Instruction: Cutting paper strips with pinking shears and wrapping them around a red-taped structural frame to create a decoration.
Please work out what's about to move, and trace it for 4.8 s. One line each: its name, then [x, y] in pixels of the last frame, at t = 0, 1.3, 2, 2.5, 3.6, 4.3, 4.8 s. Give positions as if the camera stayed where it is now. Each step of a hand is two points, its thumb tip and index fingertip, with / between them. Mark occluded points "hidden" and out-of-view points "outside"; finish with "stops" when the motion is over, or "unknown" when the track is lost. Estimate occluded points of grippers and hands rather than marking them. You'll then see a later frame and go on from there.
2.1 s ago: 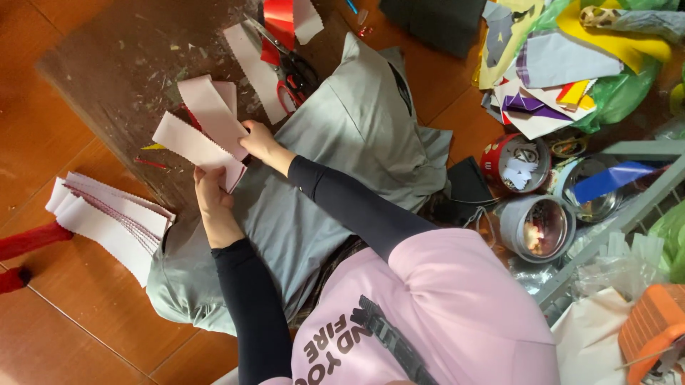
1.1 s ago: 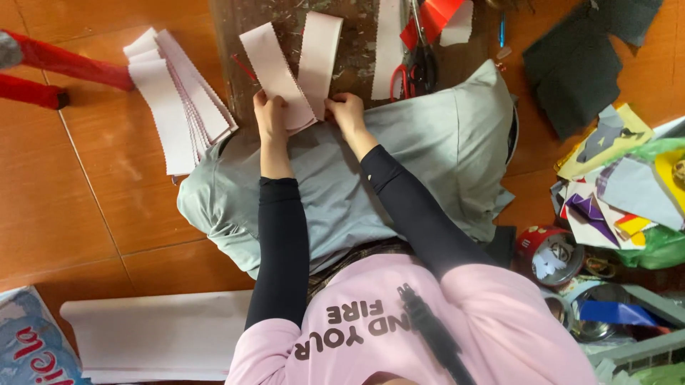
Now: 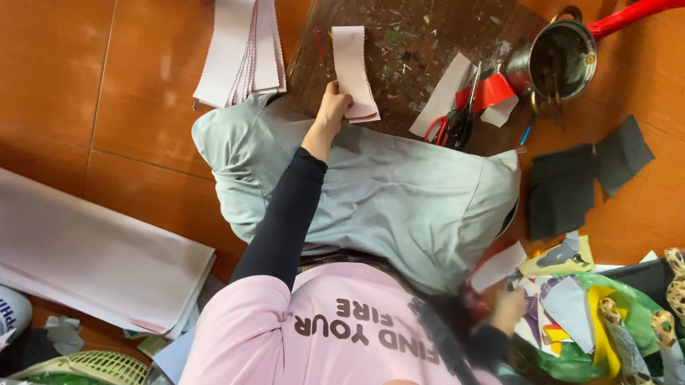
red and white paper strip: [498, 267] [532, 273] stops
red and white paper strip: [352, 71] [401, 133] [473, 129] [418, 79] hidden hidden hidden
red and white paper strip: hidden hidden hidden [332, 131] [410, 141] [434, 123] [432, 155]
left hand: [351, 98]/[344, 80] [399, 127]/[412, 125] [390, 148]/[400, 139] [305, 132]/[314, 117] [441, 119]/[462, 86] unknown
right hand: [501, 287]/[514, 282] [501, 118]/[490, 94] [516, 121]/[524, 116] [453, 51]/[456, 48] [432, 117]/[417, 89] [468, 110]/[453, 105] [447, 135]/[444, 131]

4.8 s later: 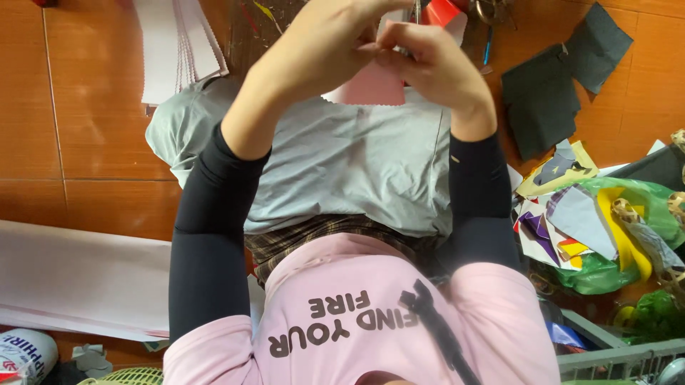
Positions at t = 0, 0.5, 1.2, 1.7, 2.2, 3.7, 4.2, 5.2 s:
red and white paper strip: [369, 83] [357, 118] [350, 88] [309, 38] [358, 75] [363, 63] [363, 57] [363, 45]
stack of zigzag-edged paper strips: [177, 45] [177, 45] [177, 45] [177, 45] [178, 50] [216, 20] [358, 50] [506, 187]
left hand: [383, 43]/[394, 13] [354, 90]/[353, 80] [334, 57]/[339, 59] outside [165, 65]/[137, 56] [220, 41]/[194, 15] [351, 57]/[354, 24] [347, 102]/[330, 90]
right hand: [380, 60]/[377, 56] [364, 86]/[361, 93] [390, 35]/[386, 39] [328, 102]/[332, 67] [353, 97]/[367, 68] [364, 97]/[374, 74] [368, 63]/[350, 59] [538, 140]/[554, 134]

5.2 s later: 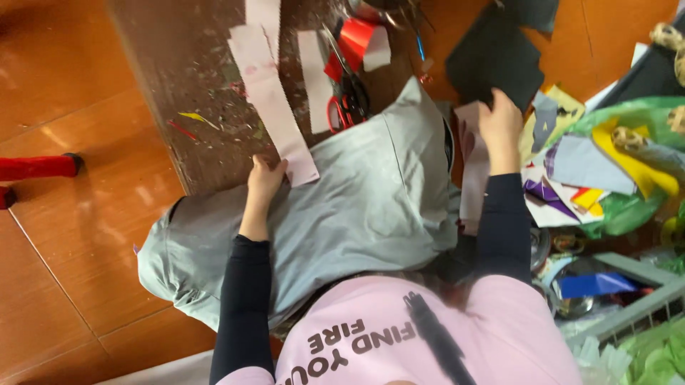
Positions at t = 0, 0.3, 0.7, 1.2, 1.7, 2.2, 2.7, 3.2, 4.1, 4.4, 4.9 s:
red and white paper strip: [273, 105] [277, 105] [265, 102] [250, 103] [248, 98] [250, 108] [277, 146] [274, 138] [252, 118] [249, 119] [222, 124]
stack of zigzag-edged paper strips: [473, 166] [464, 155] stops
thin glue brush: hidden outside [373, 12] [362, 19] [244, 96] [243, 93] [283, 197] [275, 138] [241, 67] outside [355, 45]
left hand: [285, 161]/[267, 157] [290, 165]/[272, 156] [264, 156]/[261, 156] [272, 157]/[274, 151] [277, 157]/[276, 147] [276, 166]/[280, 156] [275, 160]/[282, 157] [276, 165]/[284, 160] [281, 173]/[288, 164] [275, 166]/[285, 158] [226, 156]/[237, 147]
right hand: [480, 109]/[493, 96] [394, 13]/[397, 14] [378, 49]/[377, 34] [372, 42]/[364, 48] [289, 114]/[269, 101] [282, 116]/[266, 94] [328, 212]/[314, 200] [322, 162]/[309, 148] [270, 84]/[254, 63] [364, 6]/[357, 9] [255, 157]/[251, 155]

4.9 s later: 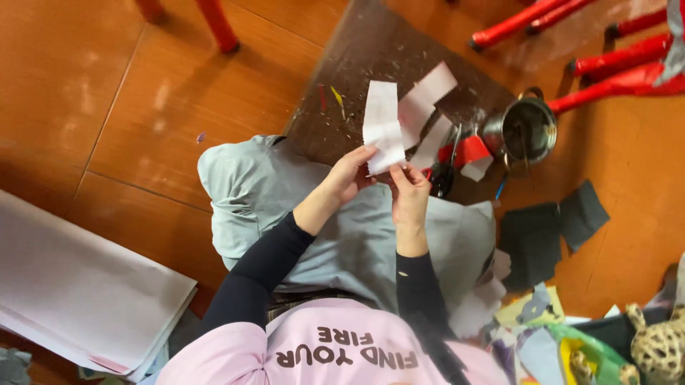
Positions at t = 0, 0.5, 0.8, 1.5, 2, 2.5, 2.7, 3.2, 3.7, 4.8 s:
red and white paper strip: [382, 126] [465, 176] [487, 190] [442, 197] [389, 134] [409, 146] [402, 138] [349, 119] [342, 108] [317, 93]
woven bamboo frame with red legs: [187, 16] [187, 16] outside [266, 79] [308, 91] [335, 109] [333, 115] [322, 112] [322, 107] [299, 95]
left hand: [371, 148]/[380, 149] [222, 35]/[179, 7] [254, 42]/[234, 10] [345, 156]/[318, 118] [336, 154]/[354, 155] [331, 119]/[360, 110] [336, 128]/[361, 115] [341, 131]/[361, 128] [322, 124]/[339, 108] [303, 99]/[322, 86]
right hand: [395, 168]/[392, 164] [509, 207]/[520, 198] [518, 223]/[526, 218] [469, 204]/[471, 192] [408, 132]/[404, 121] [447, 153]/[445, 152] [463, 138]/[463, 140] [369, 112]/[371, 117] [365, 128]/[356, 117] [359, 104]/[348, 91]

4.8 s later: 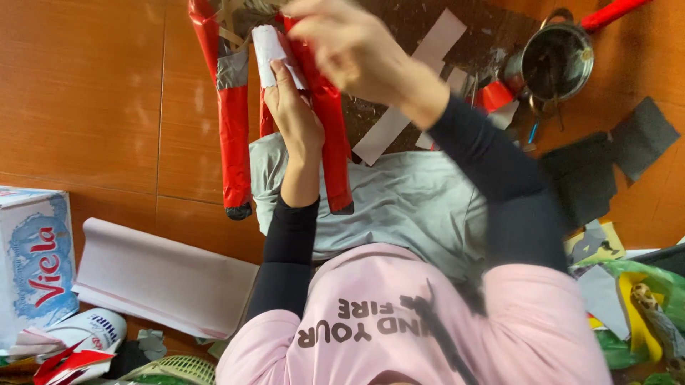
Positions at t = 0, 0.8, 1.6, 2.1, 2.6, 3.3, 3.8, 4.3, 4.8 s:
red and white paper strip: [280, 53] [292, 7] [286, 12] [291, 14] [294, 7] [298, 14] [307, 15] hidden hidden
red and white paper strip: [383, 133] [383, 133] [383, 133] [383, 133] [383, 133] [383, 133] [383, 133] [383, 133] [399, 116]
woven bamboo frame with red legs: [273, 62] [251, 48] [251, 46] [255, 44] [263, 38] [272, 38] [270, 39] [276, 64] [240, 67]
left hand: [273, 63]/[290, 46] [318, 60]/[311, 5] [325, 69]/[305, 2] [326, 68]/[310, 1] [331, 67]/[252, 21] [336, 78]/[291, 49] [347, 134]/[318, 101] [319, 145]/[342, 137] [375, 145]/[363, 126]
right hand: [318, 54]/[304, 43] outside/[325, 1] outside outside outside outside outside [381, 107]/[388, 78] [533, 99]/[537, 82]

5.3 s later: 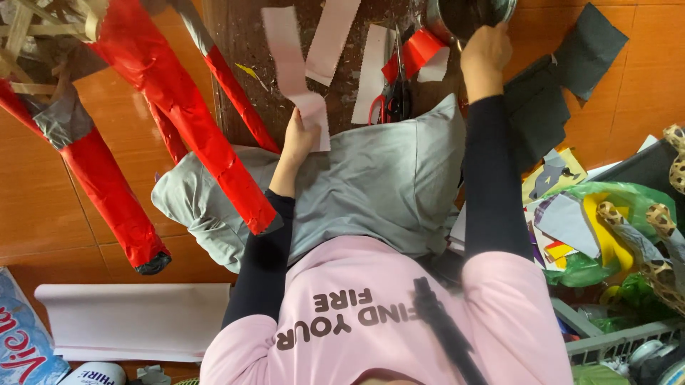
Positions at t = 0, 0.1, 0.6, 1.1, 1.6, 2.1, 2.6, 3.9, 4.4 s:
red and white paper strip: [293, 77] [289, 74] [290, 86] [284, 108] [282, 103] [299, 130] [293, 124] [310, 111] [346, 212]
thin glue brush: [478, 16] [478, 18] [437, 66] [314, 87] [279, 72] [335, 180] [337, 151] [444, 55] hidden
left hand: [315, 124]/[312, 106] [314, 111]/[295, 80] [315, 127]/[300, 105] [314, 152]/[312, 138] [311, 156]/[312, 144] [304, 147]/[317, 141] [299, 145]/[309, 138] [340, 118]/[335, 105] [299, 218]/[292, 160]
right hand: [482, 36]/[484, 36] [483, 41]/[489, 22] [440, 82]/[431, 80] [351, 99]/[343, 85] [318, 100]/[304, 78] [368, 203]/[360, 190] [371, 179]/[362, 161] [436, 83]/[401, 89] [432, 195]/[428, 177]

